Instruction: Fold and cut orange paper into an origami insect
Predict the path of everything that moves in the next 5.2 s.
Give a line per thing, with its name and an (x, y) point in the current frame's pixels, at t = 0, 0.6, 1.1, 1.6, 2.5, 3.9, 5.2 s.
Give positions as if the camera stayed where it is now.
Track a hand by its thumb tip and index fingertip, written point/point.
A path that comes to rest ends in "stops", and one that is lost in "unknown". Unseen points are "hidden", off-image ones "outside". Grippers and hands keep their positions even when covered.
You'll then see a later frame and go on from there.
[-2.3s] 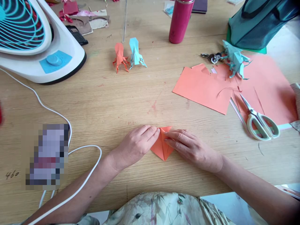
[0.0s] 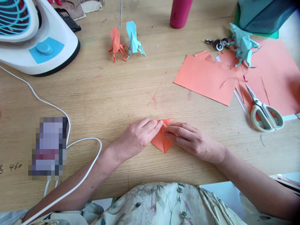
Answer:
left hand: (153, 131)/(162, 124) (152, 131)/(163, 124) (153, 131)/(163, 124) (151, 131)/(163, 122) (152, 131)/(163, 123) (153, 132)/(163, 123) (160, 139)/(164, 124)

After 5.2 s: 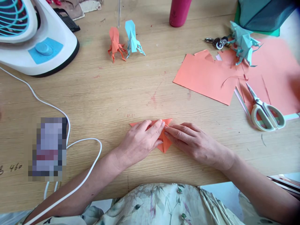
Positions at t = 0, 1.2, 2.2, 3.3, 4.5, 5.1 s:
left hand: (159, 138)/(164, 124) (157, 137)/(163, 129) (160, 136)/(164, 123) (162, 137)/(165, 124) (167, 145)/(166, 130) (167, 146)/(166, 128)
right hand: (177, 143)/(165, 138) (178, 142)/(166, 135) (177, 140)/(167, 134) (180, 134)/(165, 128) (177, 143)/(164, 138) (176, 139)/(166, 128)

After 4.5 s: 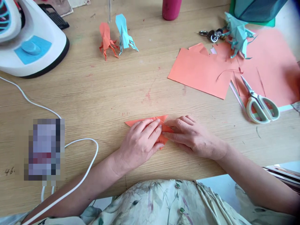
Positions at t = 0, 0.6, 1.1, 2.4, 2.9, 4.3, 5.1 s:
partly folded orange origami paper: (160, 131) (161, 130) (161, 130) (161, 127) (163, 129) (165, 136) (166, 140)
left hand: (163, 142)/(162, 126) (163, 142)/(162, 125) (163, 142)/(164, 125) (163, 145)/(171, 129) (164, 145)/(163, 124) (160, 131)/(161, 120) (167, 124)/(157, 126)
right hand: (173, 139)/(160, 135) (172, 135)/(161, 125) (178, 133)/(167, 124) (180, 132)/(169, 125) (177, 137)/(165, 126) (178, 134)/(170, 131) (177, 137)/(171, 135)

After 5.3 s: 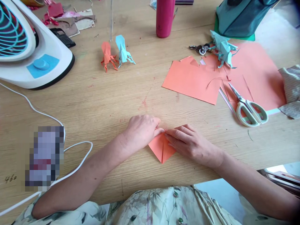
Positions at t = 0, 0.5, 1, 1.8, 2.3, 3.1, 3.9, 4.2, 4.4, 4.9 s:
partly folded orange origami paper: (161, 145) (161, 144) (161, 144) (164, 145) (165, 145) stops
left hand: (161, 130)/(153, 132) (158, 130)/(148, 133) (160, 131)/(153, 130) (155, 137)/(156, 141) (158, 146)/(162, 148) (161, 151)/(165, 148) (158, 155)/(166, 150) stops
right hand: (172, 142)/(167, 140) (173, 142)/(166, 141) (172, 143)/(169, 144) (173, 143)/(168, 141) (172, 142)/(169, 143) (171, 141)/(167, 136) (171, 137)/(168, 130) (174, 139)/(168, 136) (172, 141)/(163, 135) (169, 140)/(163, 135)

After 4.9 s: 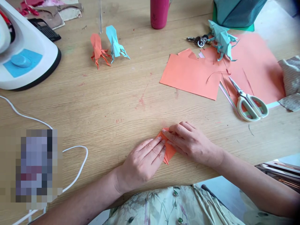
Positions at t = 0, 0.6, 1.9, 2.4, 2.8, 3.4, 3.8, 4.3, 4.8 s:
left hand: (161, 157)/(167, 150) (162, 156)/(169, 149) (162, 172)/(171, 157) (163, 173)/(172, 158) (163, 174)/(172, 158) (162, 172)/(171, 158) (163, 176)/(169, 160) (166, 171)/(164, 143) (162, 162)/(165, 143)
right hand: (170, 140)/(163, 134) (172, 138)/(163, 133) (173, 142)/(164, 137) (173, 146)/(162, 136) (169, 144)/(162, 132) (168, 144)/(162, 136) (165, 144)/(161, 134) (164, 147)/(160, 135) (165, 146)/(160, 134)

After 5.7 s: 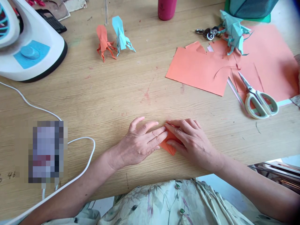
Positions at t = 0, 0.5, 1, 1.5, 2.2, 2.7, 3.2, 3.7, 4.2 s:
partly folded orange origami paper: (168, 139) (168, 139) (168, 139) (167, 138) (168, 138) (168, 139) (168, 139) (173, 137) (174, 136)
left hand: (158, 144)/(168, 135) (156, 142)/(166, 134) (155, 143)/(167, 137) (150, 144)/(163, 136) (143, 146)/(161, 146) (141, 152)/(157, 142) (150, 161)/(160, 143) (163, 154)/(170, 137) (169, 170)/(178, 142)
right hand: (168, 140)/(164, 126) (168, 140)/(164, 126) (168, 140)/(164, 127) (168, 140)/(164, 127) (167, 140)/(165, 127) (168, 140)/(163, 127) (169, 142)/(163, 126) (172, 156)/(168, 122) (183, 133)/(175, 121)

